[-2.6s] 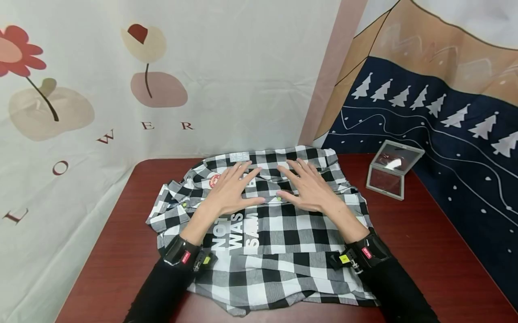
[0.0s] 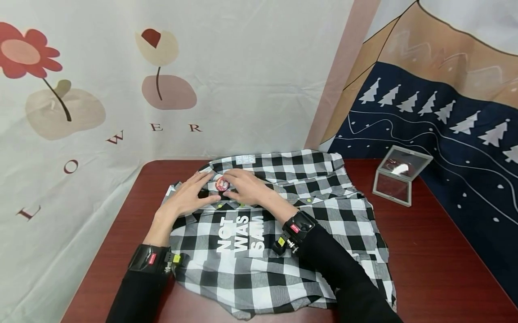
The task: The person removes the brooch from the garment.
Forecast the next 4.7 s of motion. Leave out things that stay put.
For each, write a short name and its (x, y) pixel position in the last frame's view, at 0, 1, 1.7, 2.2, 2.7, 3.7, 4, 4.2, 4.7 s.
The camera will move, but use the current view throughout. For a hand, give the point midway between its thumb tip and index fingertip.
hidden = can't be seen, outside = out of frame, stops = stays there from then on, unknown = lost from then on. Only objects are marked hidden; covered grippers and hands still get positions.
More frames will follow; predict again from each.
right hand: (223, 186) (221, 187) (221, 186) (219, 186) (217, 184) (222, 179) (223, 179) (223, 179) (224, 175)

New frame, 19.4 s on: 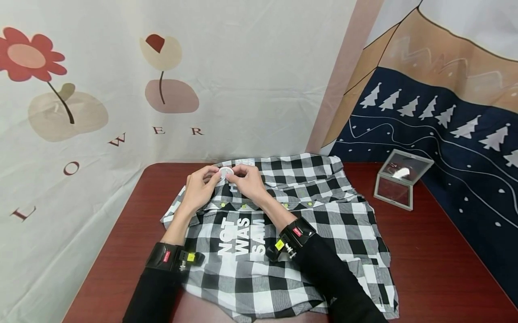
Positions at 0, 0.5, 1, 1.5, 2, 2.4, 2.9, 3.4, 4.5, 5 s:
left hand: (221, 172) (221, 172) (220, 172) (220, 172) (221, 171) (221, 171) (220, 171) (223, 181) stops

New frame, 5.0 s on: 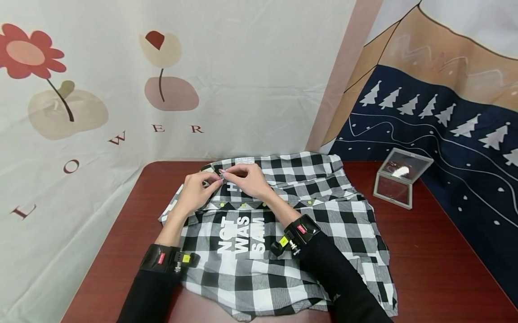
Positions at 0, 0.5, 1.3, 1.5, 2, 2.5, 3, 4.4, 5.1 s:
round red and white brooch: (224, 172) (226, 172) (235, 167) (241, 165) (258, 166) (272, 161) (279, 161) (281, 165) (278, 170)
left hand: (222, 182) (222, 183) (216, 183) (216, 184) (213, 188) (215, 192) (215, 193) (264, 157) (267, 166)
right hand: (224, 174) (225, 174) (236, 169) (242, 168) (259, 169) (275, 166) (283, 163) (286, 164) (282, 169)

